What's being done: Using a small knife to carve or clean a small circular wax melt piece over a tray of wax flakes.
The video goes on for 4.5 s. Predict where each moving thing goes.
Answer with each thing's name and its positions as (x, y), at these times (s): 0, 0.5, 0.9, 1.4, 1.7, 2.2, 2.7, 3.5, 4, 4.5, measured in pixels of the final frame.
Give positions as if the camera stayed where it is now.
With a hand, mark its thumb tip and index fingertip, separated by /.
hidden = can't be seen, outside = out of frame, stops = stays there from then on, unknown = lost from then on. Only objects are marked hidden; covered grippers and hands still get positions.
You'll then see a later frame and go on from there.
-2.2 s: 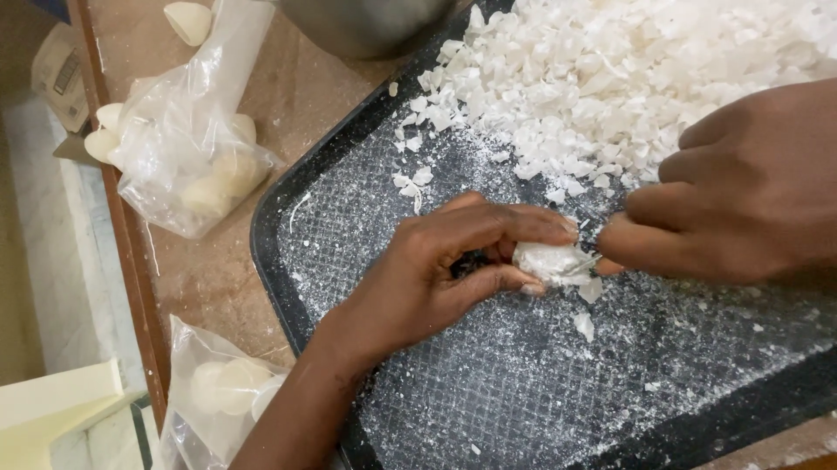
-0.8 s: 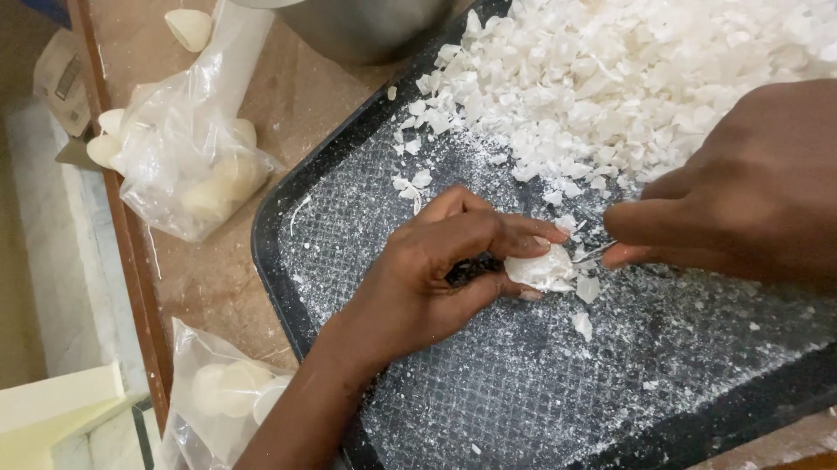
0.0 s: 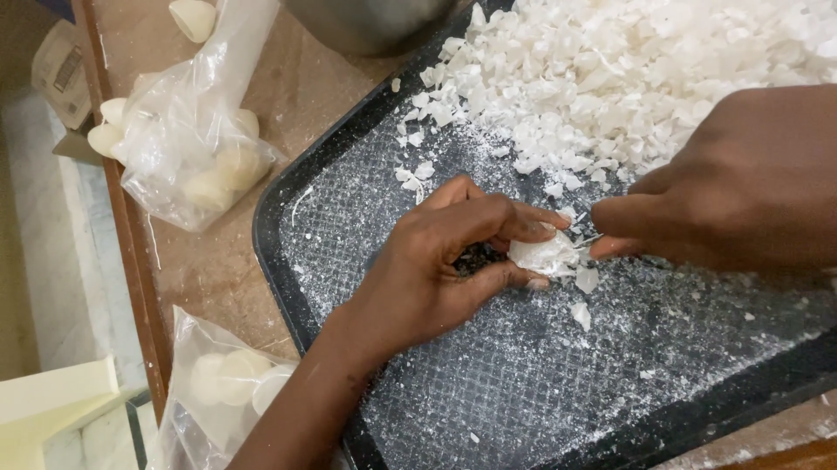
small round white wax piece: (544, 255) (551, 258) (548, 250) (547, 251) (551, 252) (553, 247) (552, 254) (553, 247) (553, 250) (561, 243)
small knife with blue handle: (587, 242) (605, 252) (612, 266) (604, 240) (608, 242) (604, 238) (601, 270) (606, 244) (617, 270) (612, 232)
left hand: (536, 281)/(543, 243) (539, 283)/(553, 244) (544, 278)/(555, 237) (545, 281)/(560, 228) (547, 275)/(562, 235) (549, 274)/(564, 220) (543, 288)/(567, 223) (555, 284)/(560, 224) (549, 300)/(552, 226) (548, 274)/(568, 213)
right hand: (635, 274)/(627, 241) (673, 282)/(643, 246) (674, 300)/(650, 260) (654, 268)/(660, 237) (650, 276)/(651, 243) (652, 278)/(620, 234) (633, 305)/(619, 270) (692, 242)/(646, 224) (704, 260)/(627, 249) (692, 236)/(634, 211)

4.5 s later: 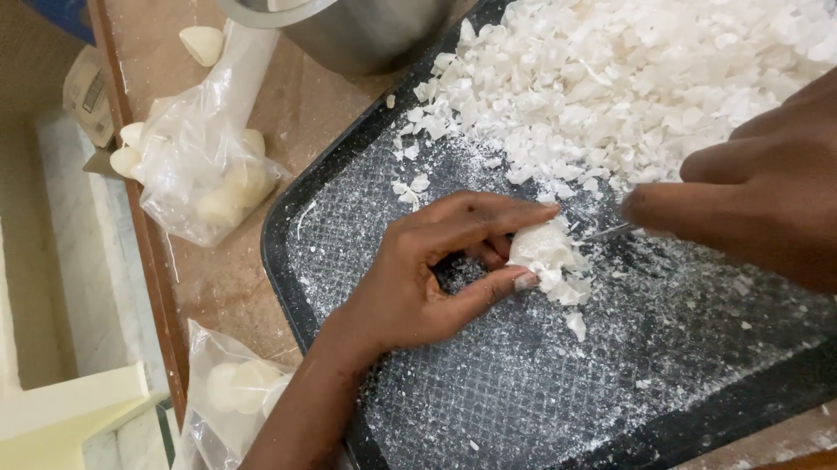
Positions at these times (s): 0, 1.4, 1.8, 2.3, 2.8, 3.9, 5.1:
small round white wax piece: (541, 245) (524, 248) (522, 249) (454, 188) (464, 188) (492, 214) (487, 209)
small knife with blue handle: (608, 232) (584, 237) (569, 232) (545, 191) (529, 179) (554, 193) (549, 198)
left hand: (530, 276)/(548, 216) (521, 279)/(543, 226) (523, 271)/(539, 220) (457, 210)/(442, 156) (458, 206)/(455, 159) (495, 240)/(493, 188) (491, 228)/(494, 187)
right hand: (688, 236)/(631, 210) (692, 242)/(607, 222) (687, 248)/(595, 212) (655, 198)/(577, 171) (634, 166)/(571, 155) (662, 204)/(569, 174) (662, 208)/(585, 195)

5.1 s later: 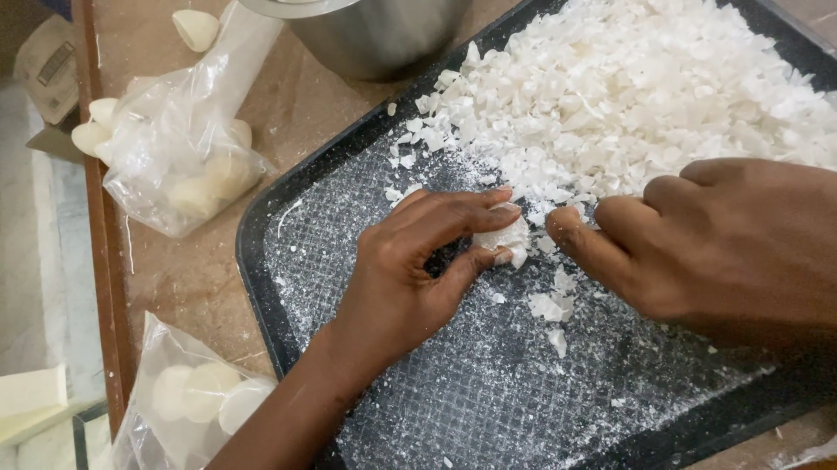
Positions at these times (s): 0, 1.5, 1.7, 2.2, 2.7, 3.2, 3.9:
small round white wax piece: (502, 236) (511, 245) (517, 248) (520, 253) (520, 255) (521, 258) (518, 249)
small knife with blue handle: (540, 234) hidden (571, 238) (579, 244) (568, 240) hidden hidden
left hand: (503, 255)/(511, 217) (509, 274)/(522, 220) (516, 282)/(531, 220) (521, 290)/(541, 235) (519, 290)/(539, 239) (521, 291)/(541, 240) (514, 287)/(536, 229)
right hand: (641, 253)/(574, 234) (655, 215)/(566, 215) (657, 235)/(581, 222) (686, 242)/(593, 231) (666, 242)/(592, 234) (663, 244)/(577, 234) (656, 291)/(588, 274)

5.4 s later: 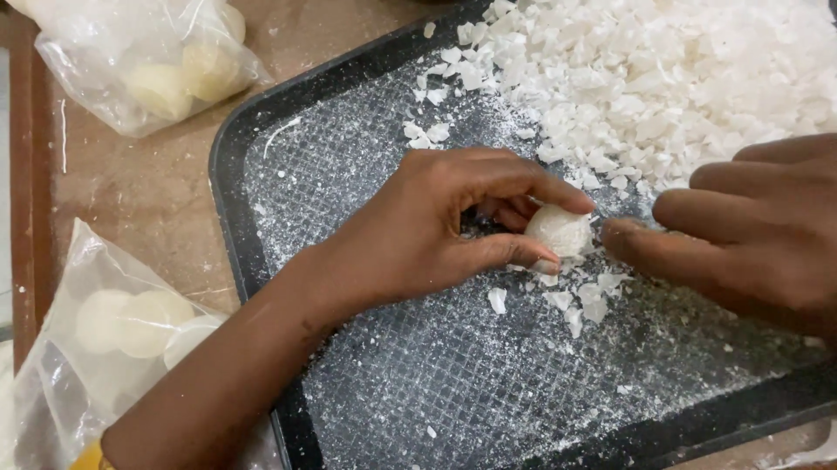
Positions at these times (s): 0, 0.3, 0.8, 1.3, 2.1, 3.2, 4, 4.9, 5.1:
small round white wax piece: (560, 231) (557, 223) (554, 232) (550, 237) (548, 237) (542, 209) (543, 218) (542, 207) (557, 210)
small knife with blue handle: (596, 245) (628, 237) (625, 232) (620, 238) (611, 231) (633, 258) (623, 206) (608, 229) (600, 229)
left hand: (553, 267)/(583, 207) (548, 243)/(573, 188) (544, 267)/(552, 208) (537, 258)/(549, 216) (540, 269)/(549, 215) (529, 219)/(569, 176) (541, 245)/(567, 192) (548, 237)/(560, 173) (551, 239)/(567, 190)
right hand: (681, 276)/(603, 239) (710, 264)/(650, 223) (695, 255)/(639, 214) (719, 275)/(634, 229) (682, 256)/(611, 219) (723, 280)/(648, 242) (649, 239)/(644, 205) (646, 271)/(621, 225) (649, 272)/(621, 223)

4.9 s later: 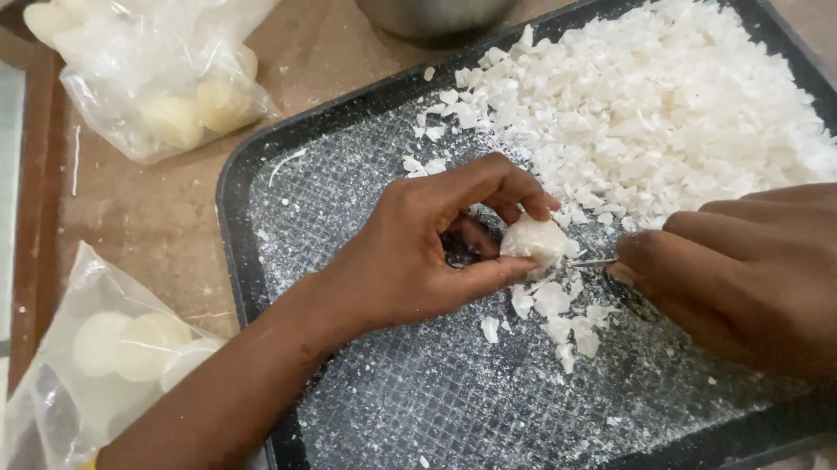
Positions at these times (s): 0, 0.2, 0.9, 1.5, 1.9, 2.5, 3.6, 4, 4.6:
small round white wax piece: (535, 242) (549, 244) (550, 252) (557, 257) (557, 260) (556, 263) (561, 261) (568, 260) (567, 272)
small knife with blue handle: (595, 262) (588, 262) (584, 266) (581, 263) (579, 265) (575, 266) (589, 269) (584, 266) (605, 283)
left hand: (541, 269)/(551, 211) (543, 272)/(558, 226) (535, 278)/(578, 230) (544, 294)/(576, 241) (547, 297)/(579, 243) (546, 296)/(577, 248) (543, 277)/(583, 237) (554, 282)/(582, 241) (564, 295)/(598, 246)
right hand: (631, 303)/(607, 259) (634, 304)/(607, 257) (643, 323)/(609, 265) (662, 296)/(603, 251) (665, 304)/(597, 262) (645, 292)/(581, 260) (640, 304)/(608, 275) (629, 302)/(604, 272) (627, 310)/(628, 297)

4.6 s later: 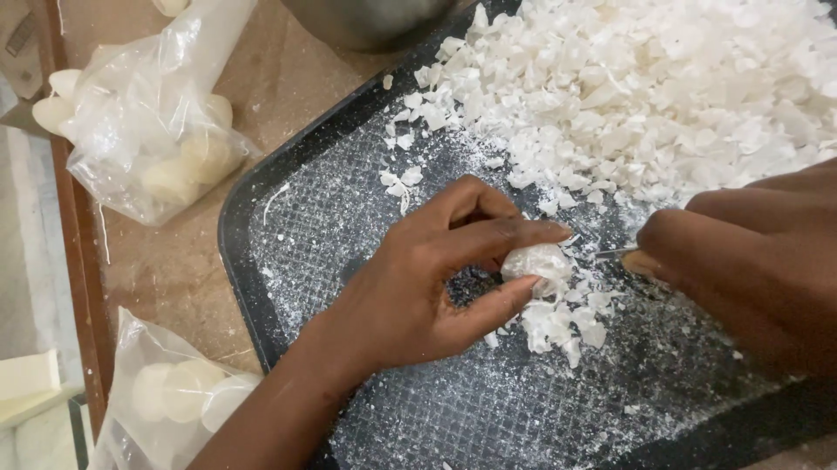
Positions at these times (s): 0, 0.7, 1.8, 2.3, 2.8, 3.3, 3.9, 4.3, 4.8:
small knife with blue handle: (615, 252) (592, 259) (578, 240) (593, 250) (608, 260) hidden hidden hidden hidden
left hand: (540, 293)/(568, 232) (553, 296)/(566, 241) (547, 303)/(564, 249) (538, 303)/(560, 251) (537, 297)/(562, 253) (541, 303)/(559, 247) (542, 300)/(556, 248) (543, 303)/(556, 255) (537, 300)/(550, 257)
right hand: (641, 279)/(646, 261) (629, 301)/(637, 274) (613, 283)/(593, 258) (637, 320)/(598, 288) (643, 290)/(637, 270) (632, 285)/(638, 268) (617, 287)/(620, 269) (619, 302)/(597, 270) (617, 293)/(612, 280)

